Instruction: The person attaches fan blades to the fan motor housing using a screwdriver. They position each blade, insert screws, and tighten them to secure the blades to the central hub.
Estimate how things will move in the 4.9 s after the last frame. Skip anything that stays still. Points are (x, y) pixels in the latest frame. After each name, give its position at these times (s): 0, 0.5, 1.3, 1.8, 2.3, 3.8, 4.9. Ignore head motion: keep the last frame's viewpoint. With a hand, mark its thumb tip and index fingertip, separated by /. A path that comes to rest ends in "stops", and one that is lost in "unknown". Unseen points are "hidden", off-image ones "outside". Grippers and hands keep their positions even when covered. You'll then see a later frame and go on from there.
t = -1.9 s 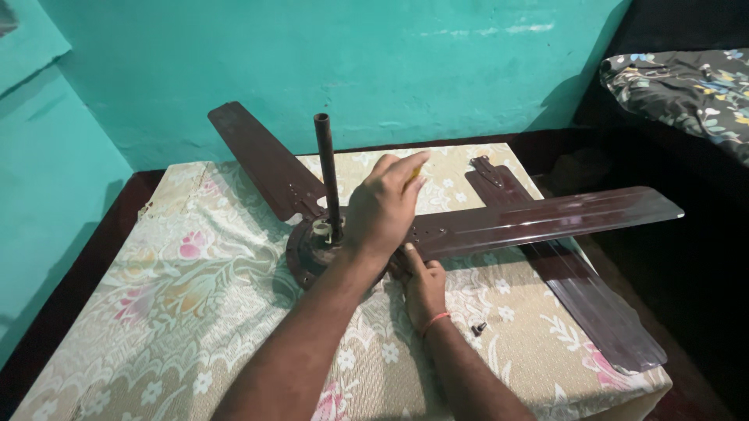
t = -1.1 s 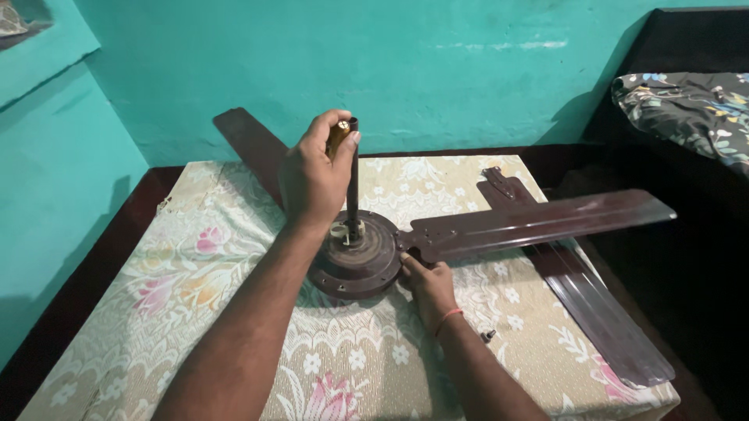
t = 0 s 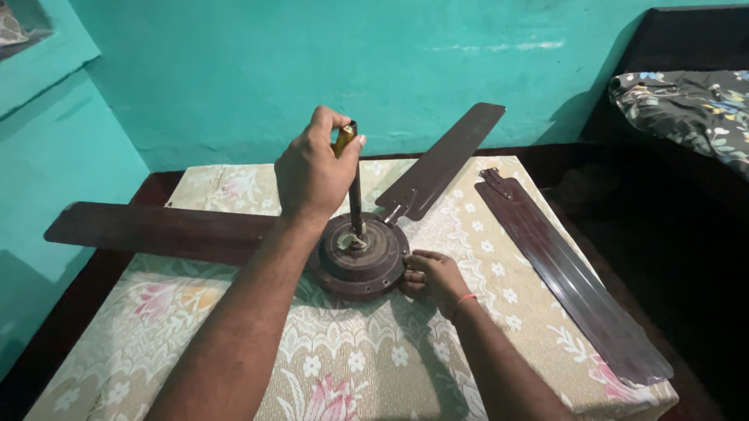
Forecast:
yellow-handled screwdriver: (341, 147) (336, 146) (340, 151) (341, 154) (340, 156) (305, 177) (315, 178)
brown fan blade: (569, 274) (569, 274) (569, 274) (569, 274) (561, 269) (565, 266) (572, 249)
left hand: (362, 137)/(341, 124) (357, 134)/(338, 123) (359, 147)/(336, 137) (363, 149)/(339, 138) (362, 150)/(341, 142) (322, 169)/(309, 157) (333, 172)/(319, 159)
right hand: (410, 259)/(408, 253) (414, 242)/(412, 241) (414, 248)/(409, 246) (415, 242)/(411, 245) (522, 256)/(548, 238) (538, 274)/(569, 253) (575, 269)/(579, 238)

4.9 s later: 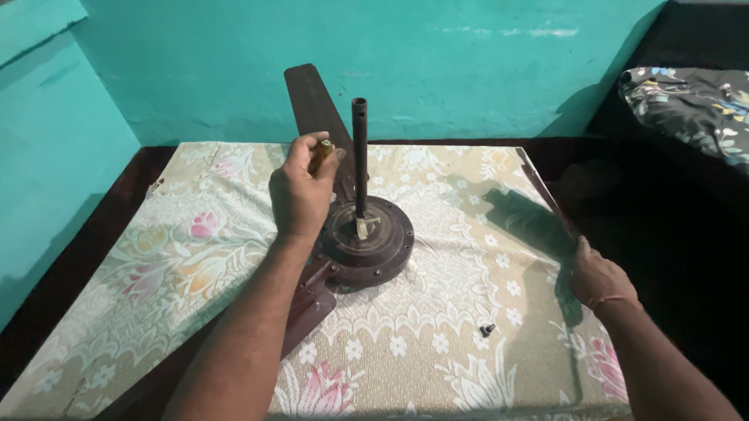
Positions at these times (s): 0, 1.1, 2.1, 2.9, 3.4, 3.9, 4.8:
yellow-handled screwdriver: (320, 159) (323, 160) (337, 163) (345, 165) (348, 164) (346, 165) (315, 153)
brown fan blade: (580, 243) (549, 263) (543, 270) (541, 266) (547, 265) (540, 260) (542, 261)
left hand: (338, 154)/(324, 138) (341, 153)/(328, 137) (363, 164)/(351, 152) (365, 159)/(345, 149) (367, 160)/(345, 149) (366, 161)/(345, 150) (332, 146)/(315, 131)
right hand: (579, 263)/(585, 232) (519, 288)/(516, 266) (413, 258)/(411, 218) (418, 244)/(413, 216) (422, 242)/(413, 219) (432, 241)/(428, 212) (507, 340)/(491, 323)

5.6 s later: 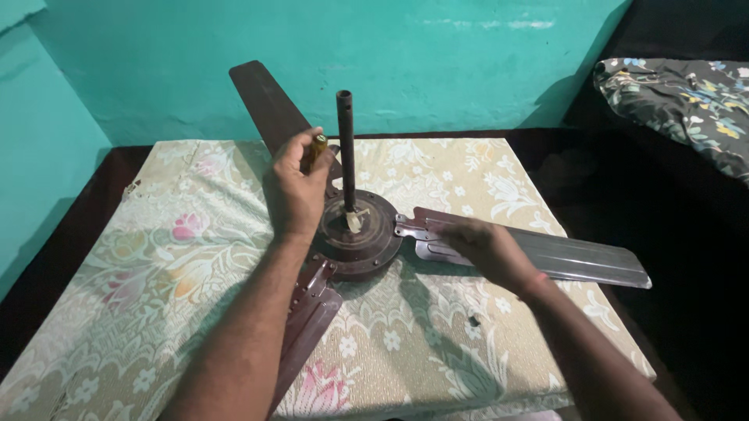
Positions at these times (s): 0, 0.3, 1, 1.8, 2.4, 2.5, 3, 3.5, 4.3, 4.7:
yellow-handled screwdriver: (315, 154) (314, 155) (316, 154) (320, 155) (315, 153) (312, 137) (387, 165) (392, 164) stops
left hand: (332, 150)/(319, 133) (334, 149)/(319, 132) (333, 151)/(321, 133) (337, 152)/(324, 134) (336, 147)/(320, 124) (337, 137)/(319, 107) (397, 139)/(381, 117) (400, 136)/(386, 115) (401, 130)/(391, 104) (399, 131)/(389, 107)
right hand: (449, 246)/(438, 236) (407, 215)/(404, 209) (398, 214)/(399, 213) stops

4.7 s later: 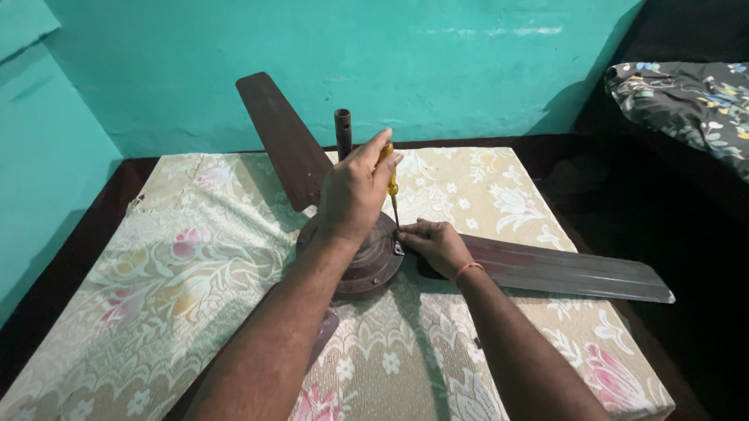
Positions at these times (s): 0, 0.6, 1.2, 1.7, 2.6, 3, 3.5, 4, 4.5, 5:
yellow-handled screwdriver: (392, 186) (401, 189) (406, 191) (405, 191) (402, 191) (414, 155) (413, 158) stops
left hand: (397, 154)/(387, 130) (418, 159)/(406, 130) (424, 168)/(414, 135) (422, 164)/(411, 132) (414, 155)/(407, 126) (423, 160)/(418, 129) (415, 156)/(417, 127) (429, 165)/(424, 131) (424, 156)/(425, 122) (427, 159)/(426, 126)

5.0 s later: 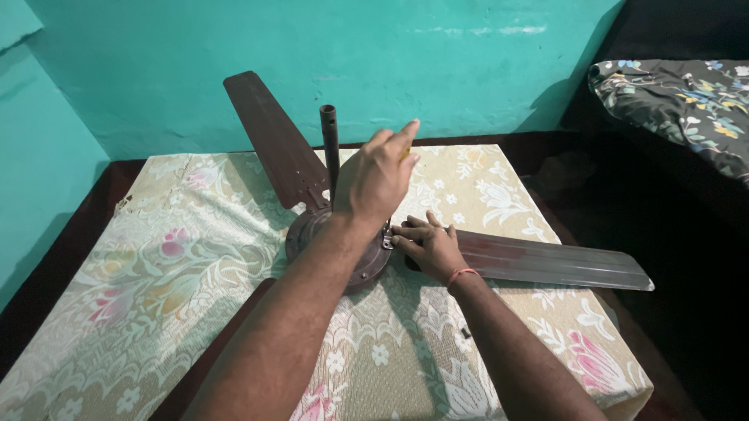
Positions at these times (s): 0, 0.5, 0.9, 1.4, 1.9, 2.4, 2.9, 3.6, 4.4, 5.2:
yellow-handled screwdriver: (404, 158) (403, 156) (401, 156) (398, 183) (395, 183) stops
left hand: (416, 155)/(415, 122) (412, 156)/(410, 123) (412, 160)/(406, 124) (411, 161)/(409, 128) (407, 161)/(405, 126) (408, 160)/(404, 129) (406, 154)/(406, 126) (403, 145)/(400, 124) stops

